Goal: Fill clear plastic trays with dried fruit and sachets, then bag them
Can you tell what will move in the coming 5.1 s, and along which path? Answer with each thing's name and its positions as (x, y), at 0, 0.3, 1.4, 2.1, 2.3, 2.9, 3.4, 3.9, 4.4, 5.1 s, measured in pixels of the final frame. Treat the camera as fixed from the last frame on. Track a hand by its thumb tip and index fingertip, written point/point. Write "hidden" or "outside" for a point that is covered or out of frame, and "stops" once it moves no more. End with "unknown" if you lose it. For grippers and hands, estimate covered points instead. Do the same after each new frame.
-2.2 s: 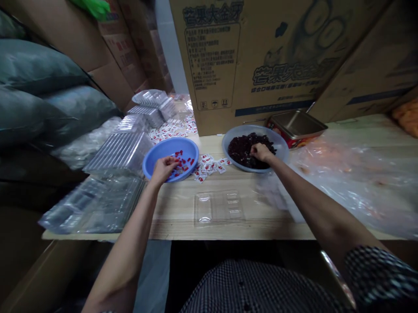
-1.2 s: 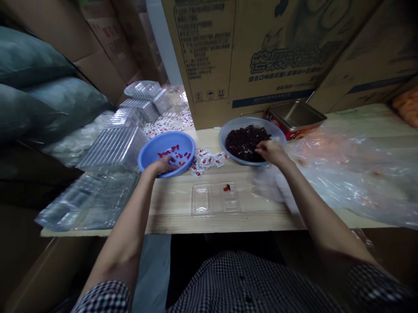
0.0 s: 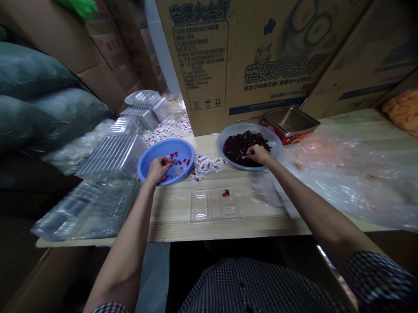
small red fruit piece: (171, 163) (185, 167) (225, 199) stops
dark dried fruit piece: (248, 154) (247, 151) (229, 199) stops
small red fruit pieces: hidden hidden hidden hidden (176, 166) (231, 203) (231, 205) stops
left hand: (173, 164)/(171, 163) (184, 171)/(186, 168) (173, 170)/(172, 167) (174, 171)/(173, 168) (178, 172)/(178, 169) (230, 206)/(232, 208) (231, 208)/(234, 209) (226, 204)/(229, 204) (198, 179)/(198, 174) (198, 180)/(204, 174)
right hand: (249, 159)/(247, 157) (248, 155)/(247, 154) (237, 204)/(234, 207) (240, 209)/(238, 213) (240, 208)/(238, 212) (240, 210)/(239, 213) (236, 209)/(233, 208) (234, 205)/(233, 208) (237, 204)/(233, 204) (213, 170)/(209, 170)

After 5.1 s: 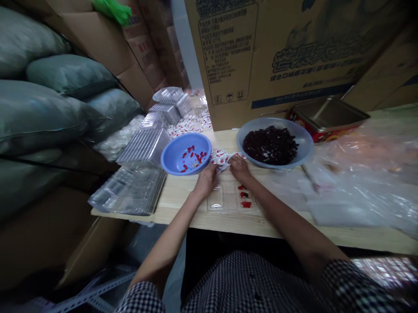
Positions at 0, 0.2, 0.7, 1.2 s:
white sachet with red logo: (216, 172) (230, 185) (231, 188) (230, 197)
white sachet with red logo: hidden (233, 162) (230, 168) (230, 187)
left hand: (216, 173)/(222, 168) (226, 183)/(233, 178) (227, 182)/(230, 179) (231, 192)/(231, 196)
right hand: (231, 165)/(227, 165) (236, 167)/(232, 166) (234, 168)/(230, 169) (239, 189)/(236, 189)

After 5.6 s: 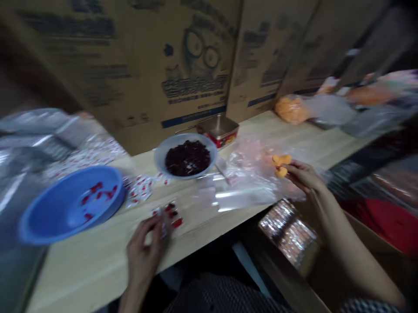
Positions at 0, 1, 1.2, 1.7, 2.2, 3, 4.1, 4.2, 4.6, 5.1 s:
orange crescent pieces: hidden (143, 231) (133, 239) (132, 239) (138, 235) hidden (149, 238) stops
left hand: (163, 226)/(165, 220) (130, 236)/(128, 228) (134, 242)/(133, 231) (128, 246)/(124, 245) (129, 247)/(133, 240) (148, 240)/(145, 221) outside outside outside outside

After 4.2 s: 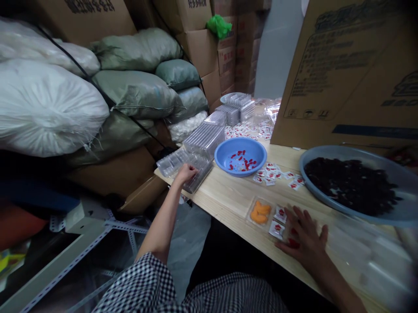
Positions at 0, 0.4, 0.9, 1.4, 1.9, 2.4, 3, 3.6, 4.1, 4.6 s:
clear plastic compartment tray: (279, 223) (279, 223) (279, 223) (279, 223) (279, 223) (279, 223) (279, 223) (279, 223) (278, 211) (279, 219)
clear plastic tray lid: (197, 172) (197, 172) (197, 172) (197, 172) (197, 172) (197, 172) (197, 161) (284, 217) (279, 210) (281, 218)
orange crescent pieces: (261, 212) (261, 212) (261, 212) (261, 212) (261, 212) (261, 212) (261, 212) (261, 212) (260, 204) (260, 210)
white sachet with red logo: (277, 230) (277, 230) (277, 230) (277, 230) (277, 230) (277, 230) (277, 230) (277, 230) (276, 218) (277, 227)
white sachet with red logo: (281, 214) (281, 214) (281, 214) (281, 214) (281, 214) (281, 214) (281, 214) (281, 214) (282, 202) (283, 210)
small red fruit pieces: (293, 243) (293, 243) (293, 243) (293, 243) (293, 243) (293, 243) (293, 243) (293, 243) (294, 230) (296, 240)
left hand: (199, 171)/(195, 175) (199, 171)/(195, 175) (199, 172)/(196, 176) (199, 174)/(198, 175) (205, 171)/(198, 174) (203, 170)/(199, 174) (189, 158)/(191, 155) (265, 213)/(262, 203) (257, 192)/(258, 187) (262, 206)/(257, 202)
right hand: (281, 236)/(285, 211) (286, 240)/(287, 219) (286, 246)/(286, 225) (285, 248)/(285, 227) (286, 246)/(285, 227) (286, 248)/(286, 228) (295, 243)/(291, 228) (317, 235)/(318, 228) (303, 217)/(309, 214) (302, 223)/(312, 213)

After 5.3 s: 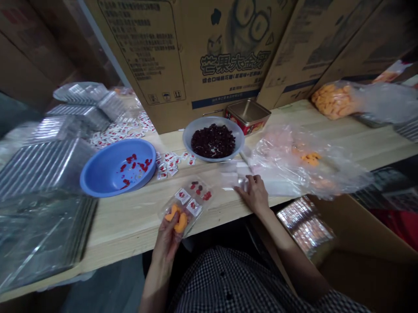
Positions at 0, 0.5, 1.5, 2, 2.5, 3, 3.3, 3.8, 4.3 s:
clear plastic compartment tray: (187, 204) (185, 204) (211, 193) (223, 193) (232, 208) (230, 203) (238, 199) (237, 204) (231, 211)
clear plastic tray lid: (187, 203) (185, 203) (211, 193) (224, 192) (232, 207) (231, 203) (238, 198) (237, 203) (231, 210)
orange crescent pieces: (177, 218) (174, 217) (200, 205) (212, 204) (219, 215) (216, 212) (224, 206) (223, 213) (219, 217)
white sachet with red logo: (194, 207) (192, 206) (216, 196) (230, 198) (236, 213) (235, 209) (243, 204) (242, 210) hidden
white sachet with red logo: (182, 197) (180, 197) (205, 186) (219, 186) (229, 199) (226, 195) (234, 190) (232, 194) hidden
small red fruit piece: (193, 186) (190, 187) (215, 177) (228, 179) (234, 181) (240, 184) (244, 186) (242, 190) hidden
dark dried fruit piece: (195, 183) (192, 183) (217, 175) (230, 176) (236, 179) (243, 181) (247, 183) (245, 186) hidden
small red fruit piece: (198, 192) (196, 191) (221, 182) (233, 184) (239, 187) (245, 190) (249, 192) hidden hidden
dark dried fruit piece: (201, 188) (198, 188) (222, 180) (236, 182) (242, 185) (249, 189) (253, 192) (252, 195) hidden
small red fruit pieces: (207, 196) (205, 194) (228, 186) (238, 190) (246, 206) (251, 203) (254, 200) hidden hidden
clear plastic packaging sleeve: (261, 180) (262, 181) (265, 184) (265, 185) (259, 189) (256, 189) (257, 191) (253, 195) (240, 203)
left hand: (180, 214)/(178, 206) (178, 214)/(176, 207) (203, 200)/(201, 196) (217, 200)/(210, 194) (224, 213)/(217, 205) (220, 207)/(215, 201) (228, 202)/(224, 197) (226, 208)/(221, 203) (224, 212)/(220, 206)
right hand: (238, 186)/(245, 179) (247, 187)/(245, 189) (249, 186)/(256, 192) (252, 186)/(253, 190) (247, 187)/(247, 190) (242, 195)/(239, 197) (263, 194)/(259, 192) (255, 211)/(252, 210) (229, 197)/(227, 201)

